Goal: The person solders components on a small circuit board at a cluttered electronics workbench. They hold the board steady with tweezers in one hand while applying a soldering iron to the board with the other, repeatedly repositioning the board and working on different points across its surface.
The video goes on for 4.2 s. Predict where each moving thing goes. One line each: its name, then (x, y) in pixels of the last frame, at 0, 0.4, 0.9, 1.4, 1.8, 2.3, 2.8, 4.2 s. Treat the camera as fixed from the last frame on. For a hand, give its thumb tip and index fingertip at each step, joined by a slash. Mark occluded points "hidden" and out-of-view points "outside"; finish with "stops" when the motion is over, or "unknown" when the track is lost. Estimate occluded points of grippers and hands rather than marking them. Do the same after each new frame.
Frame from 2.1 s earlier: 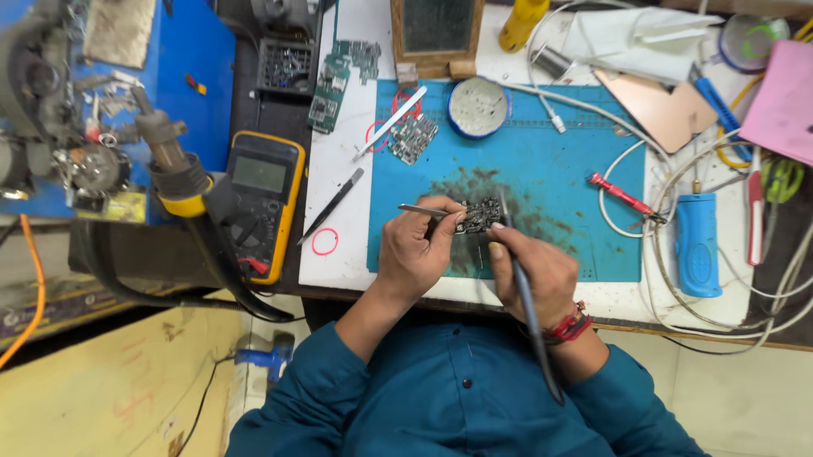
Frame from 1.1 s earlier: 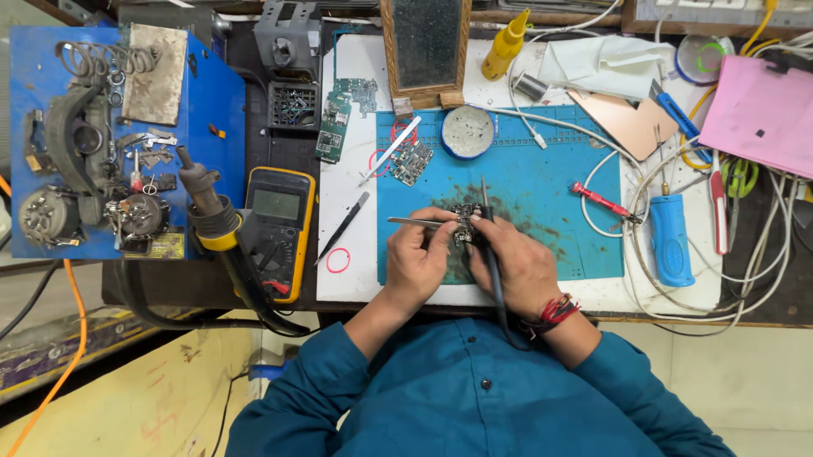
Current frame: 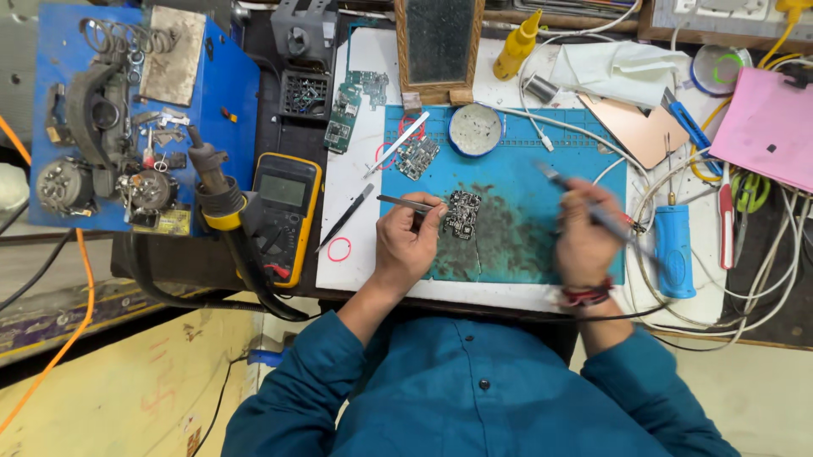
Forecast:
small black circuit board: (462, 213) (470, 225) (482, 214) (482, 180) (485, 180) (494, 191) (497, 195) (494, 212)
silver metal tweezers: (410, 204) (421, 217) (440, 210) (443, 178) (444, 170) (453, 179) (457, 184) (453, 204)
gray corded soldering iron: (601, 215) (641, 220) (562, 248) (560, 215) (564, 214) (576, 224) (578, 230) (578, 247)
left hand: (442, 207)/(437, 204) (454, 220)/(449, 216) (468, 211)/(464, 208) (469, 177)/(467, 175) (472, 173)/(468, 173) (482, 184)/(476, 183) (486, 190)/(480, 187) (483, 208)/(475, 205)
right hand: (569, 191)/(574, 186) (624, 197)/(609, 206) (528, 225)/(530, 227) (525, 193)/(529, 197) (527, 192)/(532, 195) (537, 201)/(540, 204) (541, 206)/(544, 210) (543, 221)/(545, 226)

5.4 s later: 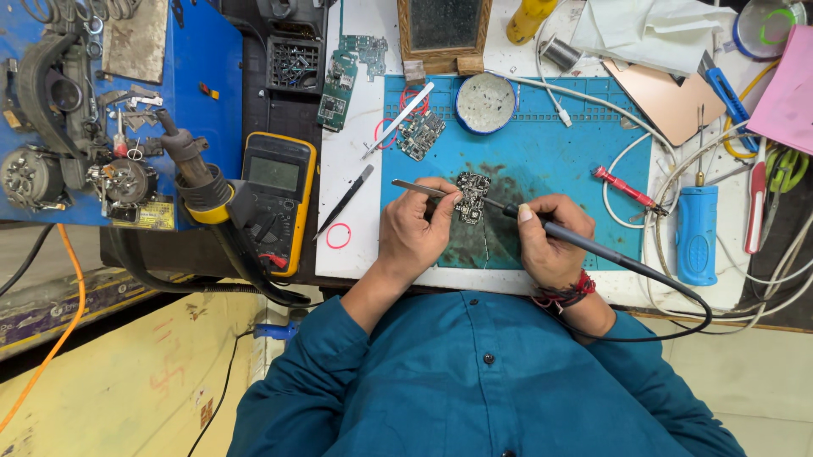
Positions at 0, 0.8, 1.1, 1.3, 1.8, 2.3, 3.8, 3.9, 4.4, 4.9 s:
small black circuit board: (471, 197) (481, 208) (484, 208) (486, 208) (492, 204) (494, 204) (500, 210) stops
silver metal tweezers: (426, 189) (444, 204) (448, 204) (450, 204) (456, 201) (457, 200) (460, 198) stops
gray corded soldering iron: (561, 234) (572, 250) (572, 248) (573, 249) (575, 248) (575, 247) (576, 253) (573, 256) stops
left hand: (458, 195)/(451, 191) (474, 205)/(468, 201) (479, 206)/(473, 203) (480, 207)/(476, 204) (488, 203)/(482, 199) stops
right hand: (525, 207)/(528, 211) (532, 221)/(535, 224) (529, 221)/(532, 223) (531, 222)/(535, 225) (533, 219)/(538, 221) (533, 220)/(538, 221) (538, 222)/(546, 217) (539, 226)/(543, 226) (529, 226)/(536, 222) (530, 228)/(536, 224)

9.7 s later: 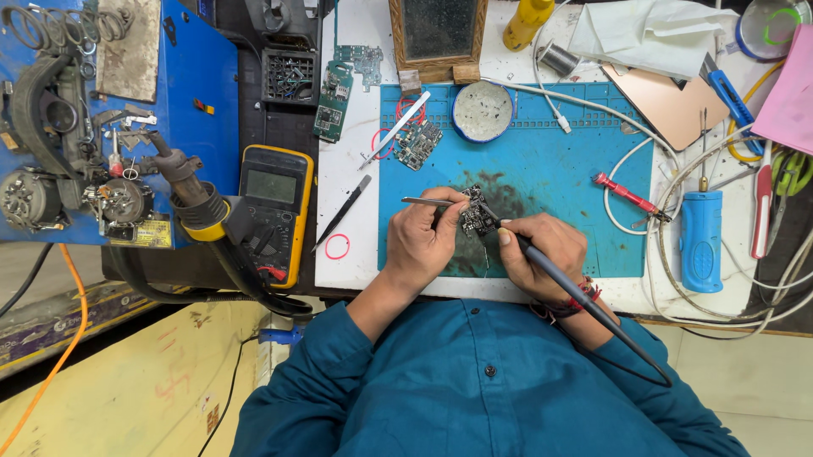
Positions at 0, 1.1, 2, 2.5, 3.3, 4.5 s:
small black circuit board: (476, 211) (476, 214) (476, 216) (476, 220) (481, 222) (484, 228)
gray corded soldering iron: (541, 259) (539, 261) (542, 263) (539, 266) (519, 261) (537, 274)
left hand: (463, 201)/(460, 198) (463, 205)/(458, 207) stops
right hand: (501, 228)/(509, 225) (500, 231)/(509, 229) (501, 232)/(510, 232) (503, 237)/(510, 236) (488, 239)/(503, 211) (497, 247)/(506, 240)

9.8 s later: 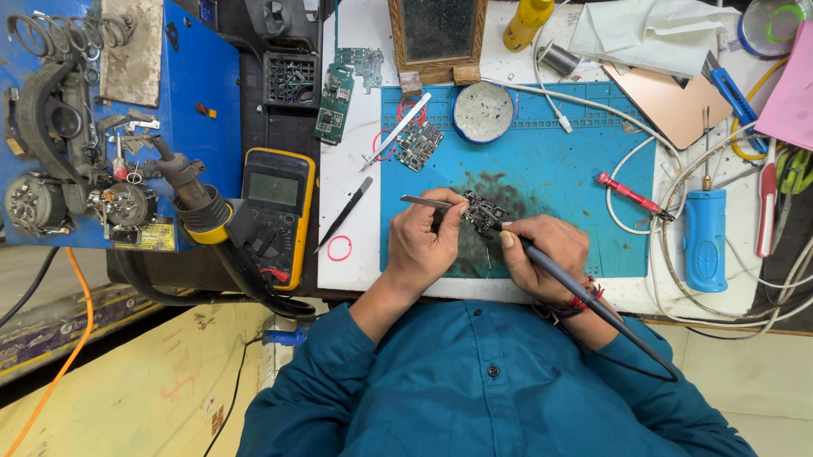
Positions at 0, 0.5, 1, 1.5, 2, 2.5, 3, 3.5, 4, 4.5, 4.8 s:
gray corded soldering iron: (541, 259) (543, 264) (545, 268) (559, 261) (573, 259) (553, 261) stops
right hand: (505, 231)/(511, 227) (507, 235)/(513, 232) (507, 238)/(513, 236) (521, 228)/(527, 222) (534, 223)/(535, 226) (516, 230)/(519, 231) (514, 230)/(517, 230) (515, 233)/(519, 234) (513, 232)/(517, 233) (519, 230)/(523, 232) (518, 228)/(522, 232)

